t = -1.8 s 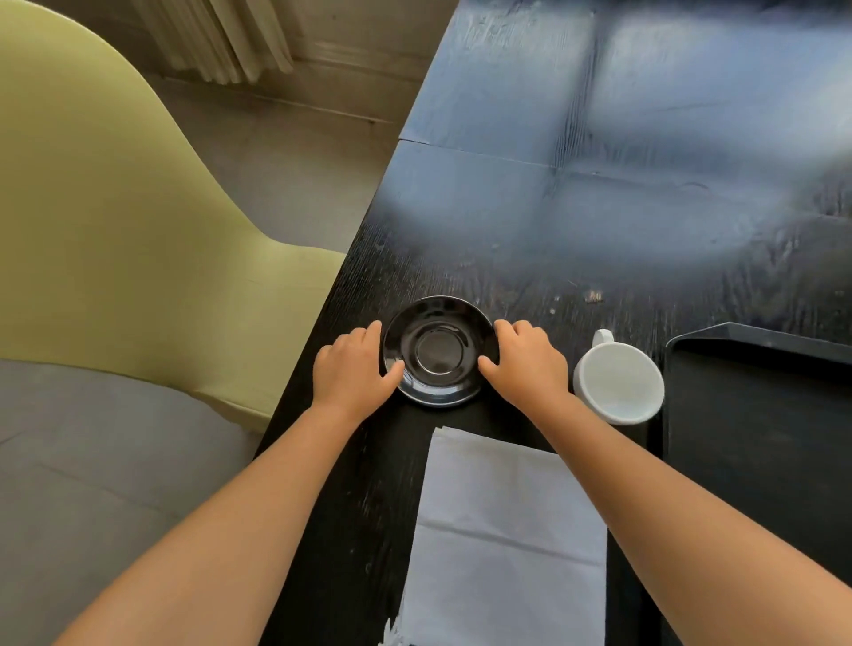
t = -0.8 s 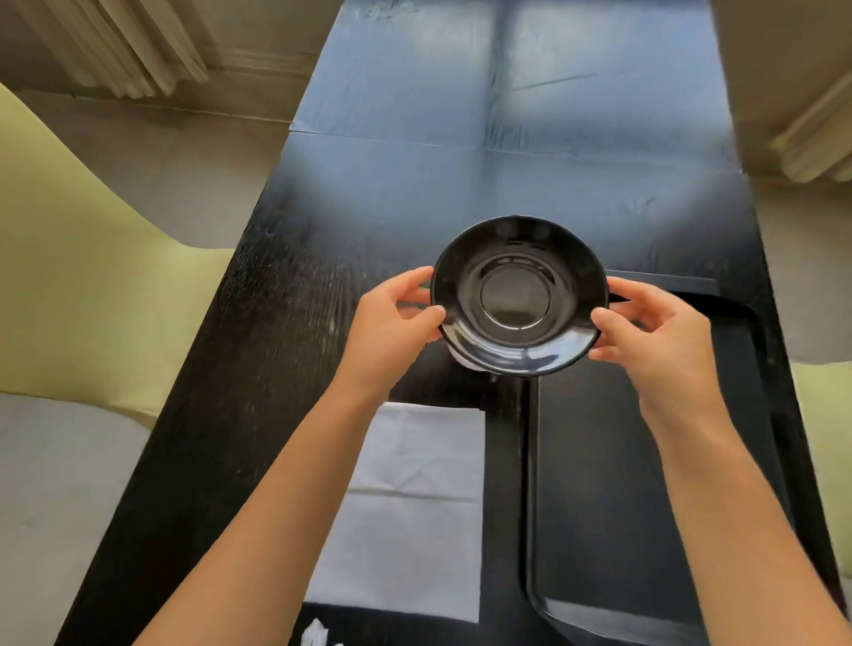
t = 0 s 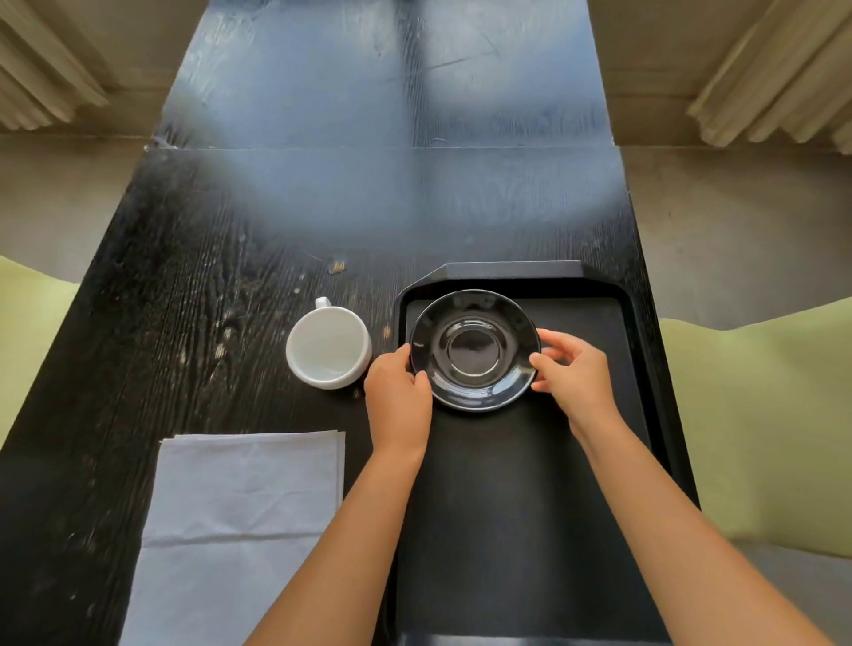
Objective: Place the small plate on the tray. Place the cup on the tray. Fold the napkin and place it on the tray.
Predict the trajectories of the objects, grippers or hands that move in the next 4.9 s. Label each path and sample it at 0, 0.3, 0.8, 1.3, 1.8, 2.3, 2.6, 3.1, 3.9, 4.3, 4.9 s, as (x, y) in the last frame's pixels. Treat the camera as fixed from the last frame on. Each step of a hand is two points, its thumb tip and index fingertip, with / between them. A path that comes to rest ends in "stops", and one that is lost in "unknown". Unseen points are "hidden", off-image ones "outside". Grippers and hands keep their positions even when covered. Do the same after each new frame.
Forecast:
white cup: (328, 346) (328, 346) (328, 346) (330, 344) (342, 374) (425, 563) (438, 590) (442, 587) (443, 594) stops
white cloth napkin: (240, 537) (240, 537) (240, 537) (240, 537) (240, 537) (240, 537) (240, 537) (240, 537) (240, 537) (251, 535) (209, 549)
left hand: (416, 370)/(404, 337) (410, 368)/(393, 335) (341, 402)/(330, 360) (297, 383)/(296, 390) (329, 417)/(322, 415) (403, 635)/(406, 611) outside/(422, 634) outside/(430, 645) outside/(203, 577) outside/(175, 626) (103, 538)/(119, 529)
right hand: (536, 358)/(535, 330) (527, 355)/(523, 329) (446, 362)/(449, 320) (381, 406)/(375, 379) (365, 409)/(389, 400) (453, 624)/(470, 597) outside/(477, 621) outside/(481, 621) outside/(301, 577) outside/(315, 606) (307, 554)/(315, 563)

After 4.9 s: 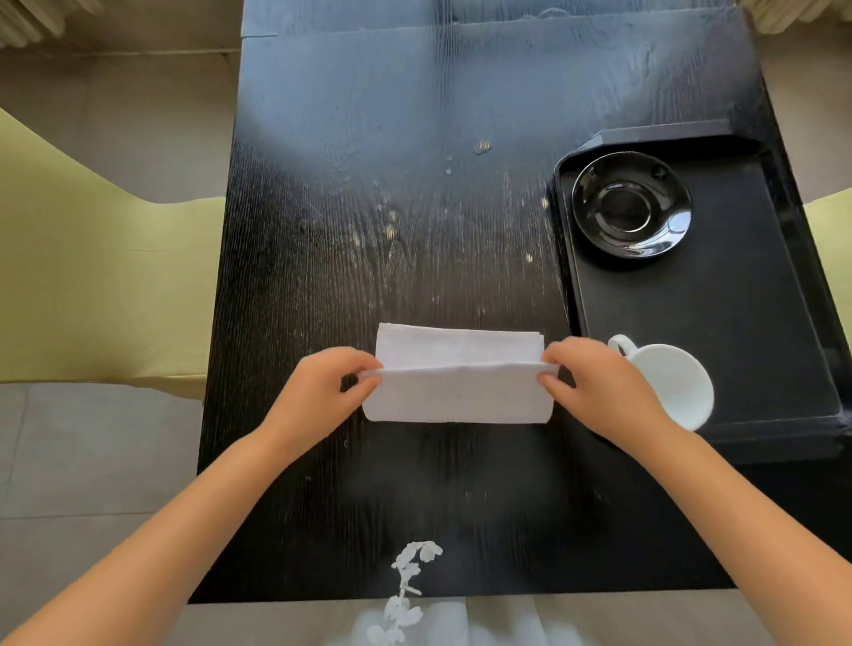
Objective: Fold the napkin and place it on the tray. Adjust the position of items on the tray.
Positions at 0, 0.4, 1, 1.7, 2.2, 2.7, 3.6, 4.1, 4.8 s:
white cloth napkin: (459, 377) (460, 371) (460, 369) (459, 370) (459, 379) (501, 328) (738, 280) (739, 282) (752, 277)
left hand: (376, 372)/(384, 366) (390, 327)/(395, 324) (453, 366)/(453, 326) (407, 356)/(388, 316) (391, 373)/(387, 381) (409, 305)/(402, 307) (744, 226)/(737, 212) (742, 308)/(786, 243) (634, 276)/(646, 228)
right hand: (547, 372)/(555, 376) (547, 337)/(550, 342) (470, 371)/(480, 329) (506, 367)/(541, 330) (525, 365)/(530, 366) (608, 320)/(623, 300) (807, 334)/(794, 326) (762, 362)/(774, 326) (695, 279)/(690, 248)

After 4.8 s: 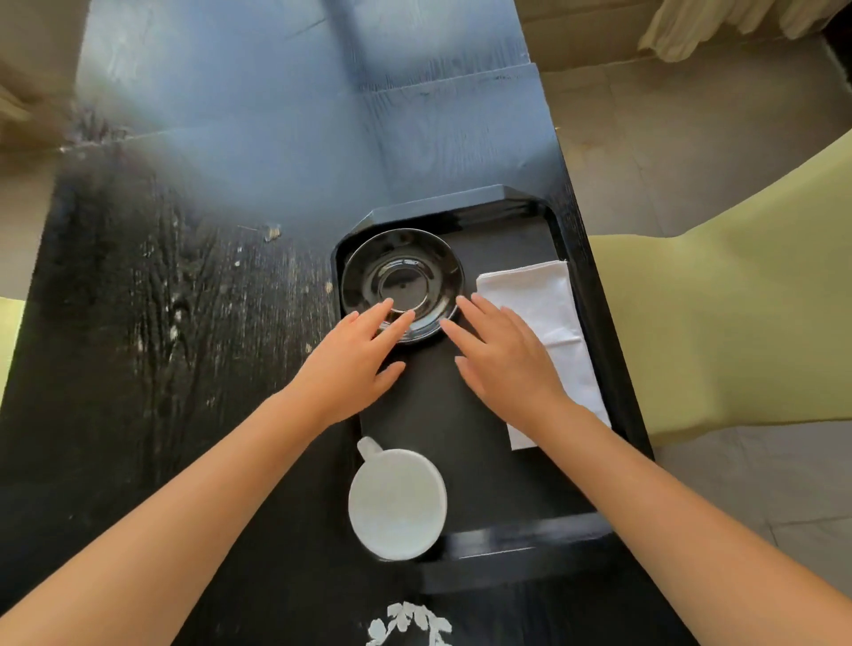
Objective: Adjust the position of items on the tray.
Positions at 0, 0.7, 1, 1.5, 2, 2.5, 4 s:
small black saucer: (402, 284) (409, 302) (414, 309) stops
white cup: (397, 502) (397, 502) (397, 502) (397, 502) (414, 477) (431, 429) (439, 443)
white cloth napkin: (549, 349) (549, 349) (549, 349) (549, 349) (549, 349) (549, 349) (523, 348)
left hand: (397, 365)/(406, 312) (378, 361)/(377, 367) (389, 363)/(383, 370) (395, 539)/(386, 486) (400, 532)/(397, 513) (418, 483)/(409, 467) (521, 369)/(561, 333)
right hand: (468, 360)/(455, 329) (458, 346)/(458, 352) (457, 353)/(463, 358) (455, 506)/(430, 487) (444, 504)/(456, 508) (456, 462)/(468, 468) (533, 436)/(544, 389)

